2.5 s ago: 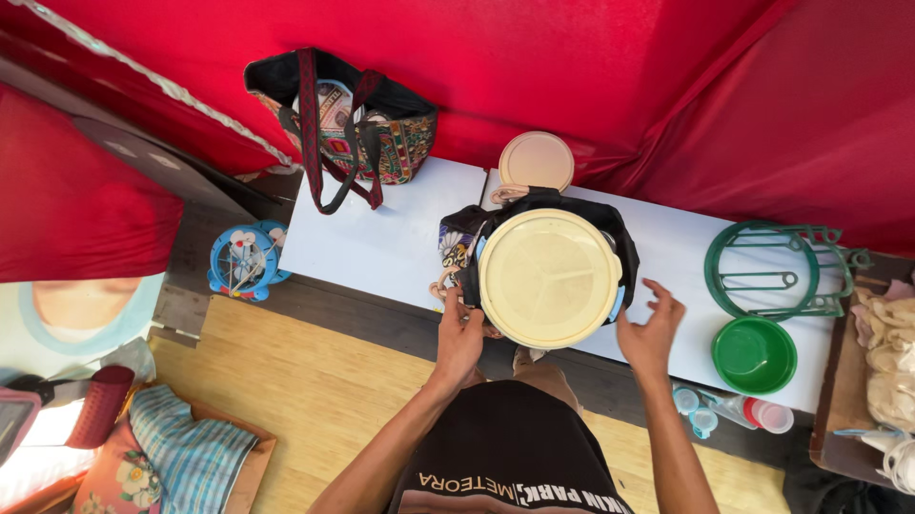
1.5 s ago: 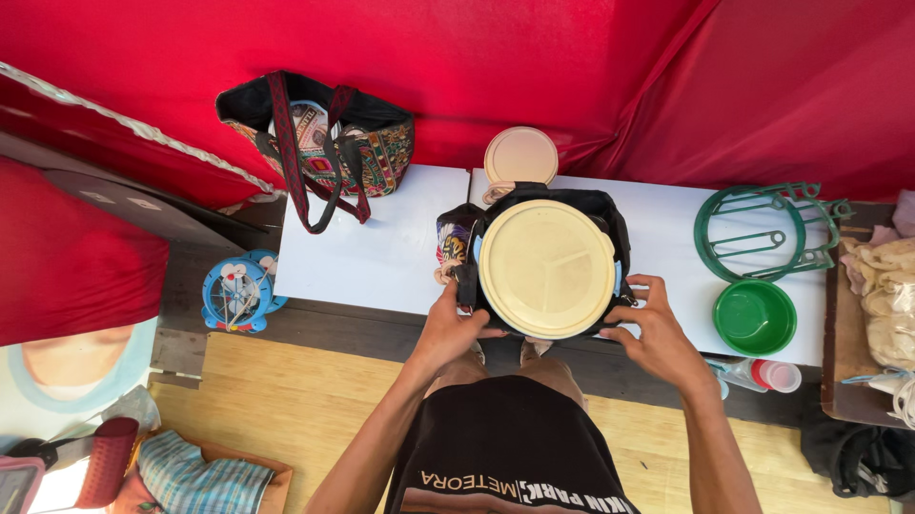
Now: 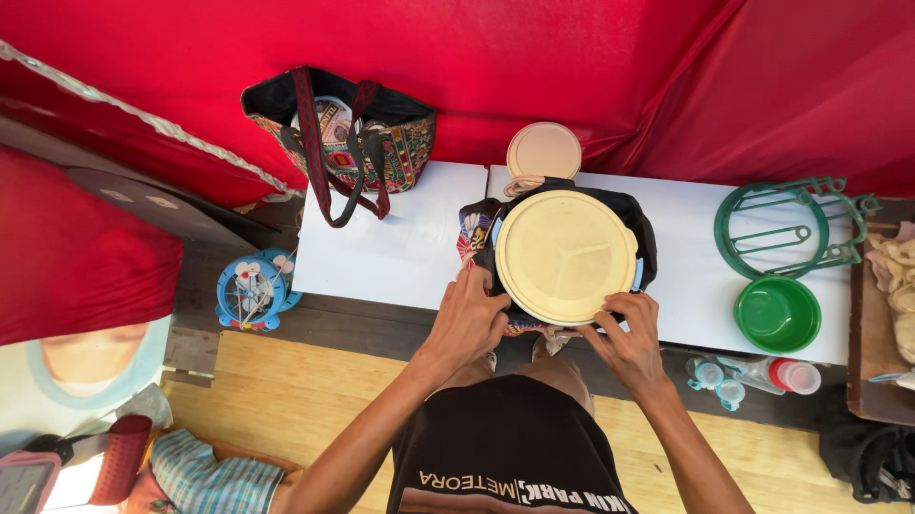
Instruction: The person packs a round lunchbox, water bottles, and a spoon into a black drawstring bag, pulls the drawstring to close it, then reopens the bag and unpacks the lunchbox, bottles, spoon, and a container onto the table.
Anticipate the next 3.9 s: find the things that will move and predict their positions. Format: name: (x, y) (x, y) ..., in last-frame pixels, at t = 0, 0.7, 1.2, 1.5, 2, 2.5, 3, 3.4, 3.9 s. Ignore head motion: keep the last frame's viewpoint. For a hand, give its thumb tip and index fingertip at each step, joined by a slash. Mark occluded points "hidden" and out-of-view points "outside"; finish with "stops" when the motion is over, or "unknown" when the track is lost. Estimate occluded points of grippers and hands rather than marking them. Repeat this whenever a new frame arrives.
round lunchbox with cream lid and blue clips: (565, 257) (564, 254) (565, 257) (558, 257) (562, 265) (581, 263) (753, 213) (700, 220) (665, 230)
black floral bag with rope handles: (482, 240) (480, 240) (479, 245) (474, 247) (478, 239) (494, 220) (494, 220) (514, 284) (507, 286)
left hand: (503, 314)/(506, 303) (521, 328)/(536, 324) (539, 344)/(549, 337) (548, 343)/(552, 338) (548, 339)/(544, 320) (506, 245)/(500, 219) (661, 171)/(664, 148) (598, 214)/(591, 214) (564, 237)/(571, 230)
right hand: (583, 327)/(596, 318) (561, 340)/(564, 309) (568, 344)/(556, 298) (568, 348)/(554, 292) (597, 271)/(640, 256) (627, 266)/(642, 278) (791, 265)/(772, 287) (711, 269)/(697, 281) (667, 272)/(656, 287)

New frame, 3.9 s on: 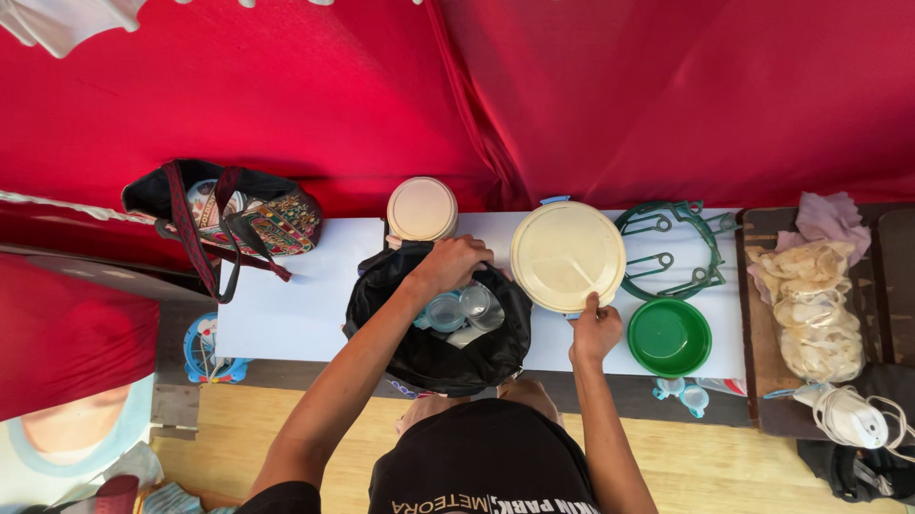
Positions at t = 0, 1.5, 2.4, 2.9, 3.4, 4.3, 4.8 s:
black floral bag with rope handles: (440, 321) (472, 308) (440, 292) (435, 293) stops
left hand: (480, 272)/(486, 264) (367, 299)/(365, 298) (471, 348)/(469, 331) (483, 342)/(503, 332) (529, 341)/(530, 330) (501, 324)/(494, 328) (506, 303)/(499, 311)
right hand: (593, 291)/(586, 307) (567, 358)/(567, 356) (526, 335)/(531, 328) (538, 338)/(532, 342) (535, 333)/(542, 336) (512, 336)/(517, 326) (523, 322)/(531, 319)

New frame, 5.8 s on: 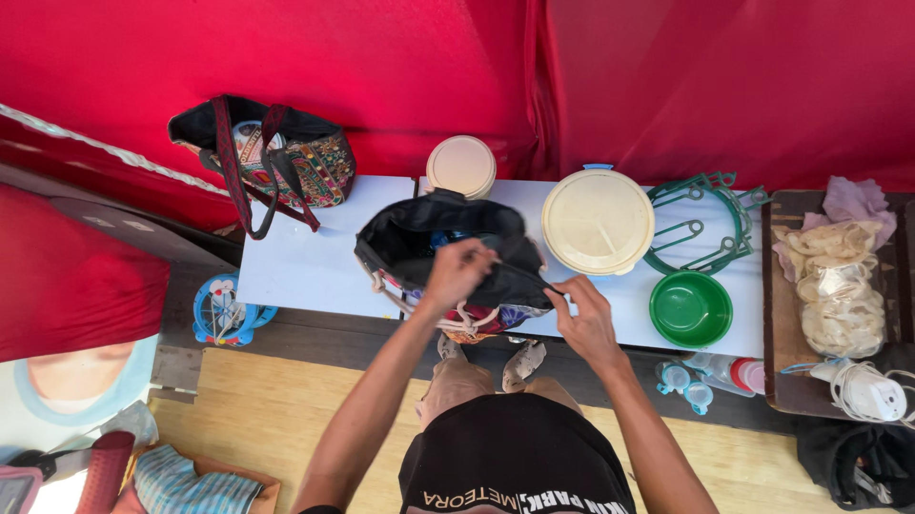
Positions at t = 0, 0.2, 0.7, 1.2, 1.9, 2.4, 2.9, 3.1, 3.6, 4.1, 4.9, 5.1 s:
black floral bag with rope handles: (452, 263) (463, 263) (453, 261) (479, 268) (475, 275) (480, 286) (490, 284) (484, 290) (485, 288) (480, 282) (485, 276) (475, 275)
left hand: (494, 254)/(490, 266) (480, 261)/(473, 270) (474, 261)/(464, 267) (437, 251)/(428, 259) (390, 229)/(385, 238) (417, 280)/(394, 244) (414, 280)/(410, 264) (406, 287)/(401, 272) (409, 280)/(403, 258) (408, 277)/(399, 259) (440, 330)/(422, 318) (434, 337)/(432, 343)
right hand: (550, 291)/(556, 287) (560, 303)/(569, 298) (503, 288)/(509, 283) (536, 295)/(540, 293) (506, 292)/(506, 289) (469, 321)/(465, 305) (540, 244)/(559, 245) (522, 253)/(545, 241) (510, 239)/(524, 233) (521, 246)/(528, 236) (518, 295)/(519, 289) (518, 285)/(522, 279)

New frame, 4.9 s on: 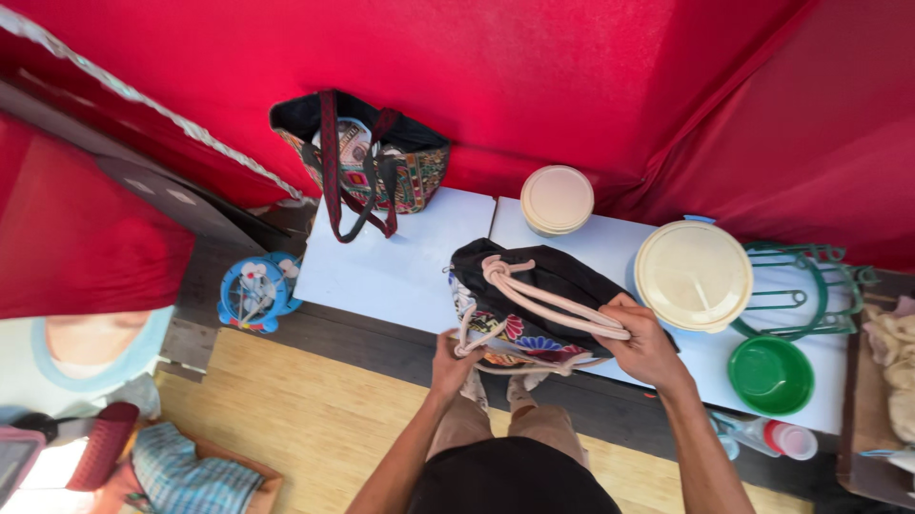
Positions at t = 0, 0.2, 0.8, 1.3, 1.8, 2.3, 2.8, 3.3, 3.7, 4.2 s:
black floral bag with rope handles: (546, 306) (537, 303) (550, 297) (559, 307) (533, 353) (517, 323) (533, 325) (542, 316) (549, 307) (561, 309)
left hand: (483, 350)/(463, 334) (480, 357)/(474, 362) (491, 268)/(518, 279) (530, 260)/(535, 272) (548, 327)/(542, 325) (509, 403)/(496, 335) (483, 293)/(475, 289) (494, 250)/(479, 234) (515, 266)/(506, 251) (520, 256)/(514, 232)
right hand: (592, 334)/(595, 329) (592, 323)/(597, 319) (557, 406)/(562, 350) (567, 389)/(568, 356) (521, 307)/(509, 262) (571, 244)/(578, 241) (631, 216)/(635, 226) (729, 236)/(742, 249) (678, 273)/(696, 264) (661, 282)/(697, 262)

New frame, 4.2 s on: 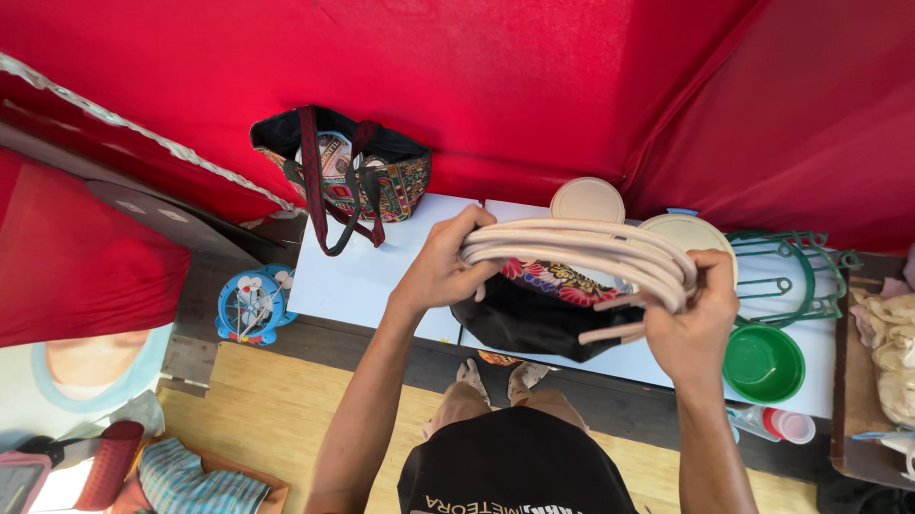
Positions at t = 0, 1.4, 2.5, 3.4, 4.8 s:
black floral bag with rope handles: (546, 310) (525, 305) (520, 306) (522, 306) (491, 298)
left hand: (503, 260)/(496, 237) (465, 320)/(444, 261) (445, 384)/(454, 385) (483, 280)/(474, 270) (599, 322)/(591, 315)
right hand: (644, 278)/(678, 257) (622, 241)/(618, 232) (554, 288)/(557, 280) (632, 307)/(641, 300) (603, 329)/(600, 315)

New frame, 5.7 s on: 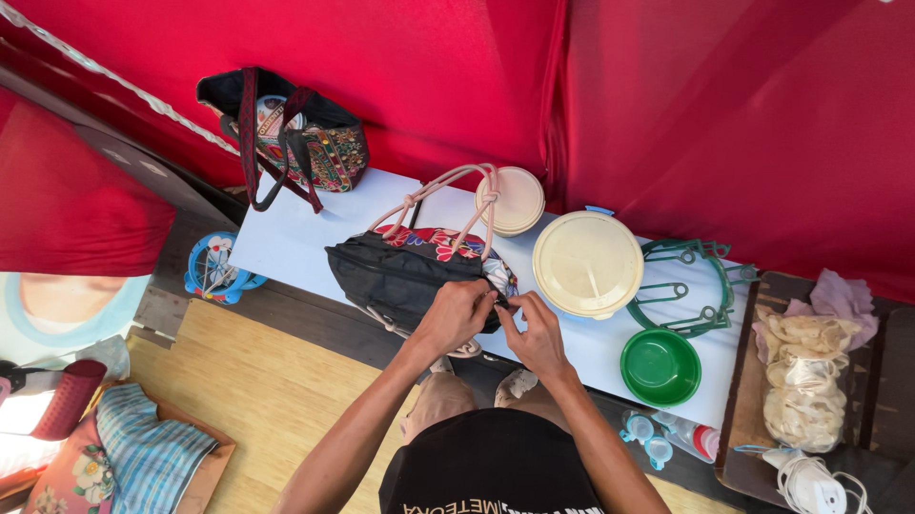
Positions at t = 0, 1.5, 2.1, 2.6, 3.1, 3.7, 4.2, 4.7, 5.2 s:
black floral bag with rope handles: (412, 278) (415, 277) (424, 280) (433, 279) (458, 281) (464, 285) (464, 284) (467, 290) (473, 297)
left hand: (493, 294)/(486, 298) (510, 296)/(506, 304) (491, 291)/(487, 303) (450, 282)/(450, 291) (440, 276)/(438, 285) (415, 271)/(413, 280) (370, 245)/(370, 255) (389, 254)/(382, 258) (421, 333)/(430, 322)
right hand: (499, 311)/(509, 303) (523, 307)/(521, 301) (523, 311)/(527, 299) (525, 301)/(536, 297) (507, 304)/(509, 299) (444, 292)/(452, 286) (465, 294)/(473, 288) (489, 309)/(500, 305) (505, 251)/(515, 250)

